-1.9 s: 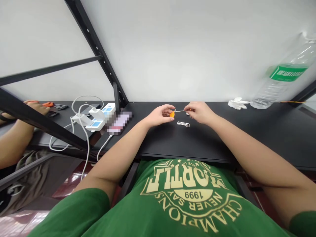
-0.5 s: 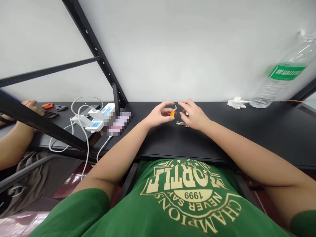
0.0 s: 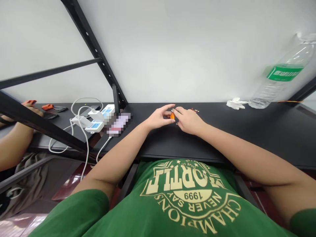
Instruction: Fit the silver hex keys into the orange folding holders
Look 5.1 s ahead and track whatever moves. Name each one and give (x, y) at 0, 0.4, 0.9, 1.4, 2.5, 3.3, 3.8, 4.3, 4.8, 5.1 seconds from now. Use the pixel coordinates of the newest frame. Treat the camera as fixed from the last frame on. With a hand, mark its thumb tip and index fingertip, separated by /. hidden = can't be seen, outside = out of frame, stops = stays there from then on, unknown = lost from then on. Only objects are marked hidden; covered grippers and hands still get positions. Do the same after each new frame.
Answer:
silver hex key: hidden (183, 124) (182, 116) (178, 113) (179, 113) hidden hidden hidden hidden hidden
silver hex key: hidden hidden hidden hidden hidden (181, 124) (184, 122) (178, 114) (176, 117) hidden
left hand: (175, 122)/(175, 105) (174, 120)/(176, 109) (173, 119)/(175, 105) (174, 121)/(176, 108) (176, 124)/(177, 105) (175, 123)/(177, 114) (174, 122)/(176, 108) (174, 122)/(175, 108) (176, 125)/(178, 111) (176, 124)/(179, 115)
right hand: (180, 121)/(172, 111) (189, 123)/(188, 125) (187, 117)/(184, 117) (183, 112)/(179, 114) (180, 110)/(181, 107) (185, 123)/(185, 124) (190, 125)/(189, 124) (184, 112)/(179, 116) (181, 118)/(176, 122) (179, 121)/(171, 122)

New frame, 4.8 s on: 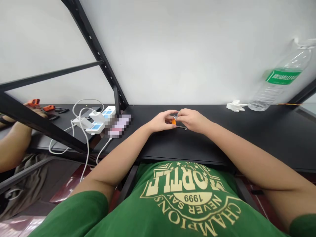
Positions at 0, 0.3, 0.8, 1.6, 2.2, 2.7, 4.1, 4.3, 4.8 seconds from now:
silver hex key: hidden hidden (181, 126) (179, 119) (177, 118) (176, 118) hidden hidden hidden
silver hex key: hidden hidden hidden hidden hidden hidden (183, 126) (179, 120) (178, 119)
left hand: (176, 127)/(178, 113) (176, 126)/(180, 117) (175, 123)/(177, 115) (175, 124)/(171, 117) (174, 124)/(172, 118) (175, 126)/(173, 119) (175, 125)/(176, 114) stops
right hand: (181, 120)/(176, 124) (179, 123)/(171, 124) (187, 127)/(186, 128) (184, 121)/(180, 121) (183, 117)/(177, 120) (183, 119)/(177, 121) (190, 129)/(189, 129) (185, 122)/(182, 122) (184, 118)/(179, 121)

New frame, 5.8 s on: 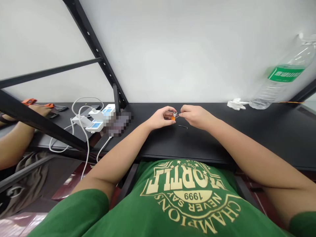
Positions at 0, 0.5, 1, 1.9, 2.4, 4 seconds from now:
silver hex key: (183, 126) (183, 127) (182, 127) (177, 118) hidden hidden
left hand: (175, 124)/(176, 113) (176, 124)/(176, 113) (175, 123)/(175, 112) (175, 123)/(175, 112) (175, 124)/(175, 113) (174, 116)/(174, 108)
right hand: (184, 116)/(179, 119) (179, 120)/(173, 123) (188, 129)/(187, 130) (183, 118)/(179, 121) unknown

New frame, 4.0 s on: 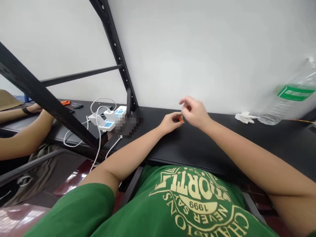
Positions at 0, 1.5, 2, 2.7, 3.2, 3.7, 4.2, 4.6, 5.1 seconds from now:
orange folding hex key holder: (181, 119) (190, 128) stops
smartphone with white charging cable: (128, 125) (131, 123) (132, 123) (127, 124) (124, 127) (129, 126) (123, 130) (119, 135) (116, 134)
left hand: (184, 123)/(184, 114) (138, 124)/(132, 116) (134, 129)/(125, 122) (127, 130)/(124, 119) (129, 125)/(122, 126) (128, 121)/(129, 123) (119, 140)/(123, 124) (118, 146)/(119, 128) (112, 138)/(116, 127)
right hand: (182, 111)/(177, 105) (190, 125)/(190, 123) (191, 124)/(190, 122) (190, 126)/(190, 125) stops

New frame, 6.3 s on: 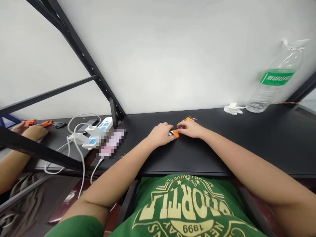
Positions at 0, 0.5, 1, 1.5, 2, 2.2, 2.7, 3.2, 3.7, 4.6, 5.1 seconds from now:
left hand: (177, 137)/(174, 130) (177, 139)/(176, 132) (176, 138)/(175, 135) (174, 137)/(175, 133) (175, 138)/(174, 133) (175, 139)/(176, 133) (177, 139)/(178, 133) (176, 138)/(175, 133) (176, 137)/(176, 136) stops

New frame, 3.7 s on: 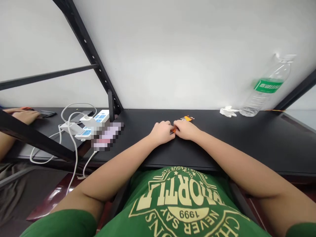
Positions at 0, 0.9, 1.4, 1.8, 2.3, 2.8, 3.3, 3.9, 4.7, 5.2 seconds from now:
right hand: (176, 129)/(176, 130) (177, 127)/(177, 127) (177, 128)/(178, 130) (178, 131)/(175, 128) (178, 131)/(177, 129) (178, 131)/(179, 129) (180, 132)/(180, 130) (179, 132)/(179, 129) (182, 131)/(182, 128) (181, 130)/(181, 126)

